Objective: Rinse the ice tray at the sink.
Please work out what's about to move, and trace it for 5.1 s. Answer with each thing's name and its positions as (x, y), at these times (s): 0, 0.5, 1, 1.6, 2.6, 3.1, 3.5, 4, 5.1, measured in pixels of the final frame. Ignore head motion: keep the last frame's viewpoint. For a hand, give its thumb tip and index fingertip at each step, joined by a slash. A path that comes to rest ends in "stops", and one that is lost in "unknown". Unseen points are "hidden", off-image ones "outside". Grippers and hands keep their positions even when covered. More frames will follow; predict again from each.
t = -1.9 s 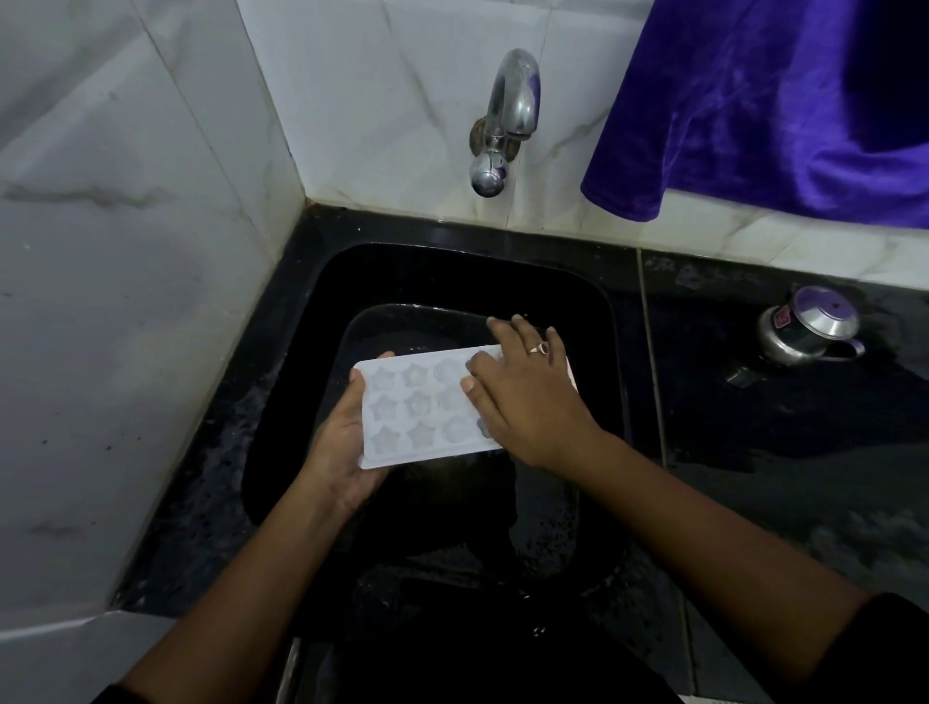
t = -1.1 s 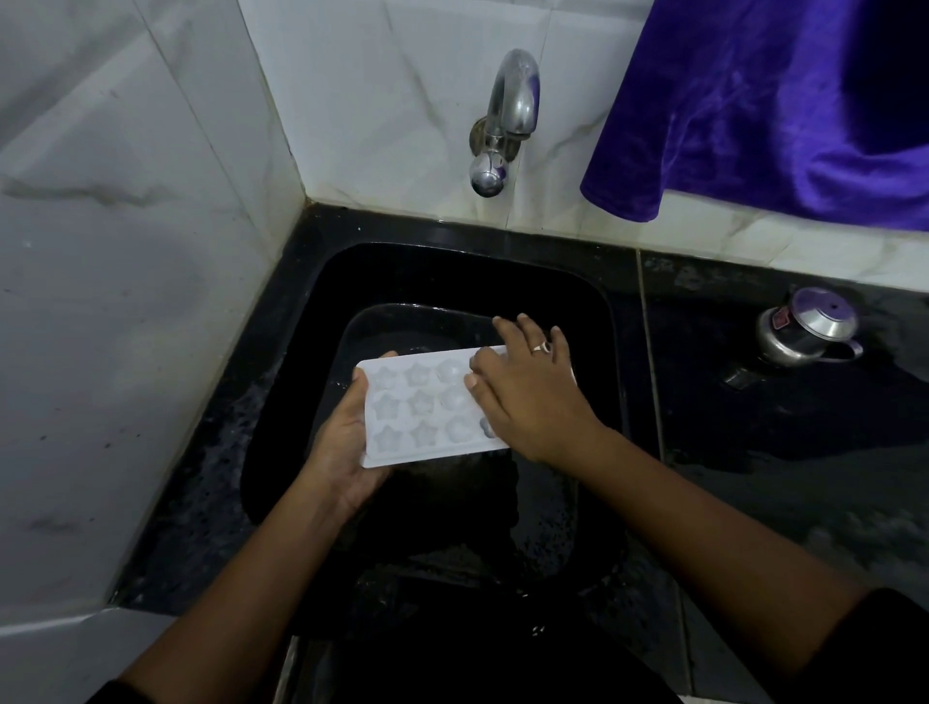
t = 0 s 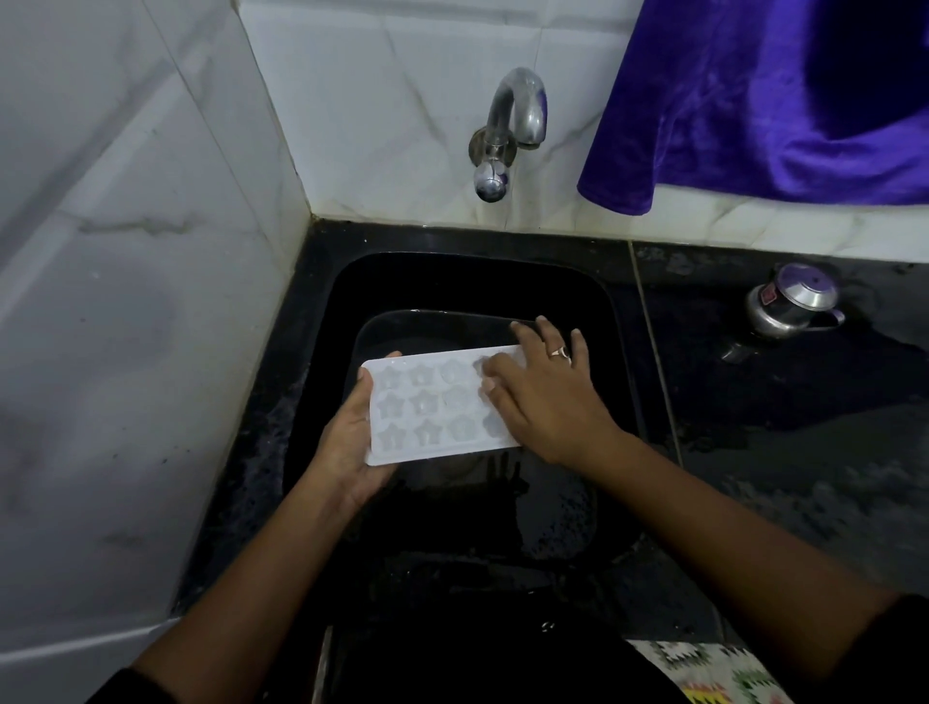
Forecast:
white plastic ice tray: (476, 401) (454, 394) (454, 390) (450, 383) (443, 381) (446, 381) (449, 385) (443, 382) (448, 388)
left hand: (374, 365)/(410, 359) (356, 356)/(394, 350) (353, 345)/(391, 341) stops
right hand: (487, 375)/(488, 365) (462, 383)/(466, 363) (451, 372)/(463, 355) (448, 366)/(458, 351) (454, 359)/(462, 349) (446, 364)/(456, 349) (452, 356)/(459, 347) (451, 360)/(457, 349) (428, 370)/(434, 357)

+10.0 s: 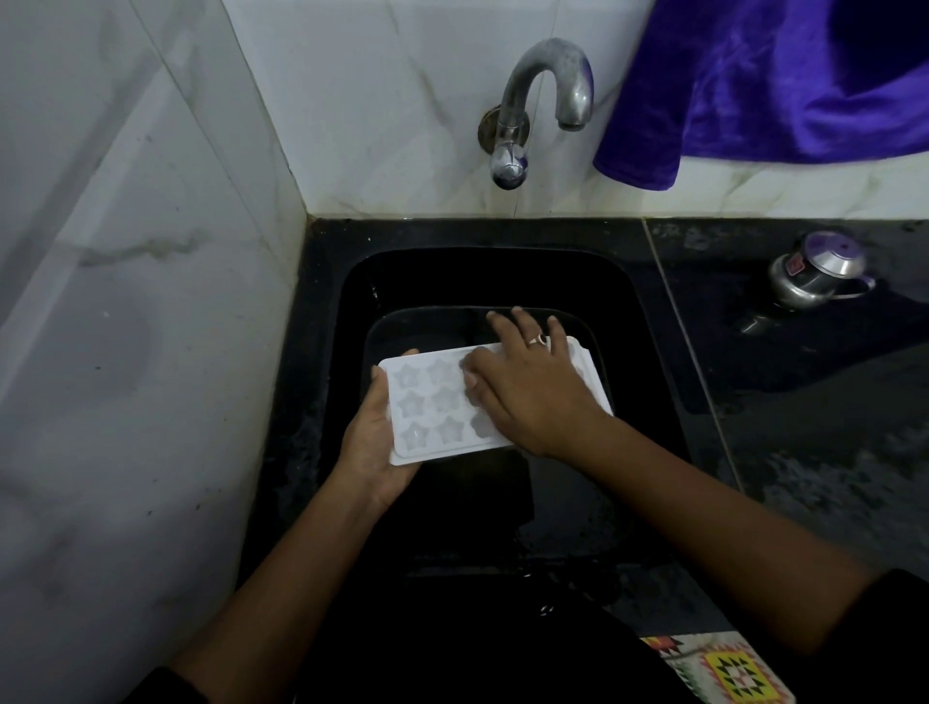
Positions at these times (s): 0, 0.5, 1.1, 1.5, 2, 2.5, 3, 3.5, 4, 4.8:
white plastic ice tray: (493, 399) (484, 398) (501, 401) (510, 402) (502, 405) (495, 405) (508, 403) (509, 406) (506, 401) (553, 402)
left hand: (383, 366)/(424, 357) (372, 365)/(415, 354) (387, 365)/(432, 359) (391, 367)/(442, 362) (387, 369)/(441, 360) (387, 369)/(432, 359) (386, 371)/(434, 364) (388, 371)/(436, 368) (391, 371)/(436, 362) (442, 386)/(491, 386)
right hand: (469, 376)/(475, 365) (471, 384)/(467, 363) (446, 388)/(447, 371) (445, 388)/(451, 373) (445, 386)/(448, 370) (449, 395)/(444, 371) (439, 400)/(442, 374) (446, 388)/(451, 372) (464, 400)/(456, 373) (476, 405)/(463, 382)

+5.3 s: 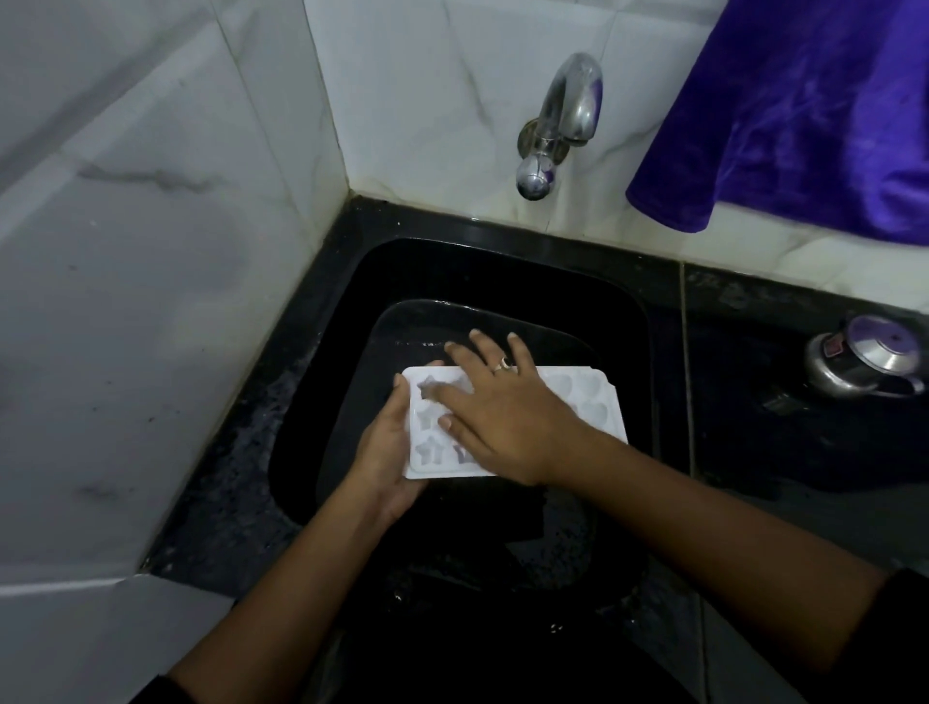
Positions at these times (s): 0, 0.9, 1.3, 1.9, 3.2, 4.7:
white plastic ice tray: (514, 421) (517, 411) (509, 405) (506, 408) (497, 401) (485, 410)
left hand: (411, 374)/(457, 391) (398, 368)/(446, 375) (397, 367)/(444, 376) (401, 369)/(453, 382) (387, 363)/(434, 358) (374, 366)/(420, 359)
right hand: (440, 409)/(432, 381) (427, 429)/(430, 407) (430, 426)/(427, 404) (433, 429)/(428, 405) (459, 421)/(453, 398) (448, 437)/(439, 408)

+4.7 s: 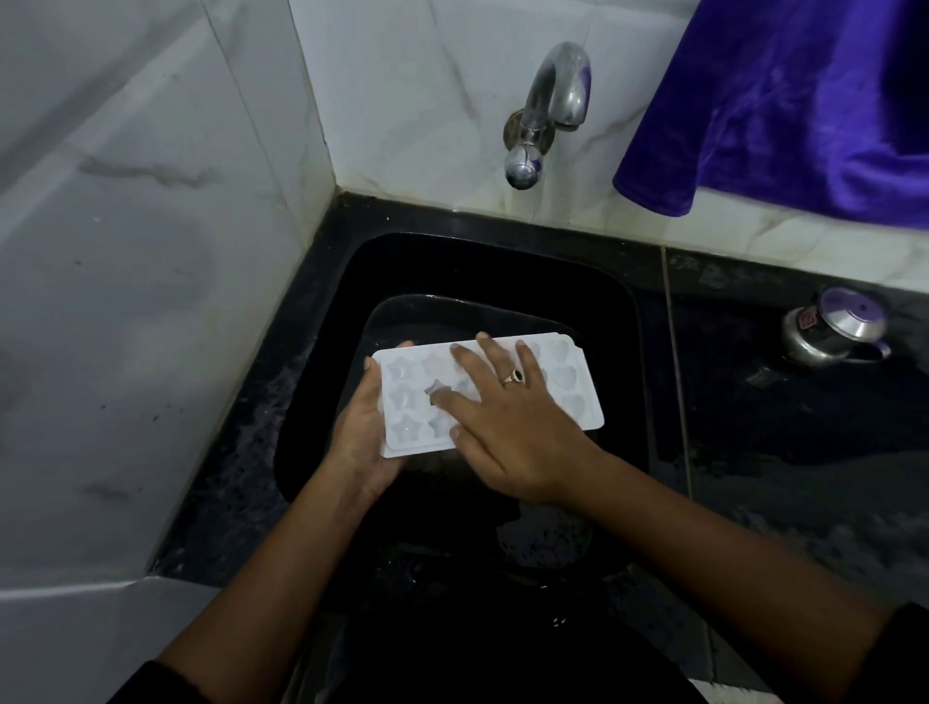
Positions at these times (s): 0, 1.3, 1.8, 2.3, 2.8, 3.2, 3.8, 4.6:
white plastic ice tray: (488, 393) (431, 395) (443, 395) (439, 398) (427, 395) (439, 397) (439, 399) (430, 395)
left hand: (377, 355)/(421, 348) (320, 342)/(371, 340) (323, 343)/(372, 341) (325, 346)/(374, 344) (325, 344)/(372, 343) (329, 346)/(377, 345) (328, 348)/(376, 347) (312, 342)/(363, 340)
right hand: (455, 419)/(443, 394) (409, 419)/(414, 386) (401, 415)/(416, 392) (408, 403)/(418, 391) (409, 411)/(415, 386) (410, 404)/(420, 389) (412, 407)/(422, 391) (424, 401)/(437, 388)

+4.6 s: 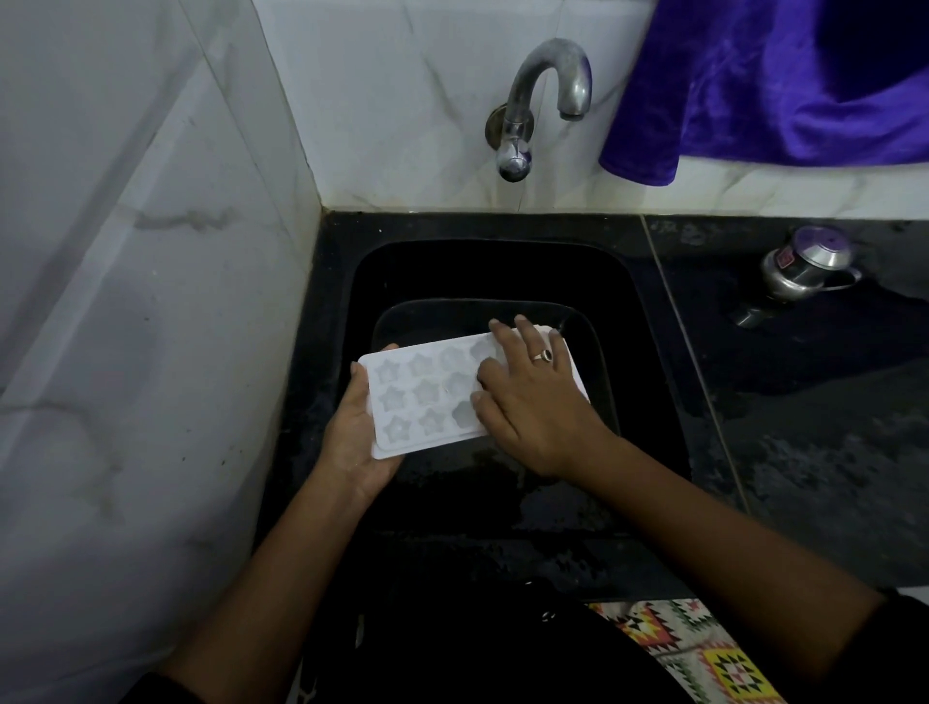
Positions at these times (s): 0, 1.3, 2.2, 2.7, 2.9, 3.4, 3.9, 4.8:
white plastic ice tray: (473, 390) (501, 379) (512, 376) (524, 372) (498, 371) (516, 370) stops
left hand: (353, 361)/(399, 351) (393, 354)/(433, 344) (406, 360)/(443, 346) (415, 355)/(454, 344) (388, 358)/(433, 342) (402, 357)/(446, 340) stops
right hand: (481, 395)/(483, 382) (537, 392)/(522, 367) (553, 383)/(532, 364) (550, 373)/(536, 365) (579, 373)/(548, 343) (567, 359)/(550, 350) stops

